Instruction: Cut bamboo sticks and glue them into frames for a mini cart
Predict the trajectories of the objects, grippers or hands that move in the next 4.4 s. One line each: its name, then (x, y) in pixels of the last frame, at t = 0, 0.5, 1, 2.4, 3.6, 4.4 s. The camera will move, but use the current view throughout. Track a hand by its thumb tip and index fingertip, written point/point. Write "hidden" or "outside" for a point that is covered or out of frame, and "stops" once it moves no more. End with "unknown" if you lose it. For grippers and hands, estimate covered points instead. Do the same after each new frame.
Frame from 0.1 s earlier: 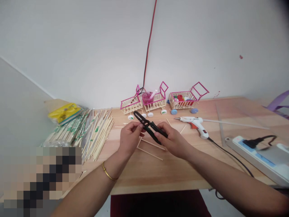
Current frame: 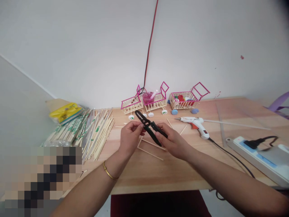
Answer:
green-handled wire stripper pliers: (149, 125) (149, 126) (148, 127) (161, 129) (170, 119) (176, 112)
left hand: (145, 124)/(144, 125) (145, 124)/(143, 127) (145, 125)/(147, 126) (151, 129)/(152, 126) unknown
right hand: (155, 133)/(153, 131) (157, 130)/(152, 130) (156, 132)/(152, 131) (169, 151)/(157, 140) (174, 138)/(166, 124) (175, 126)/(167, 115)

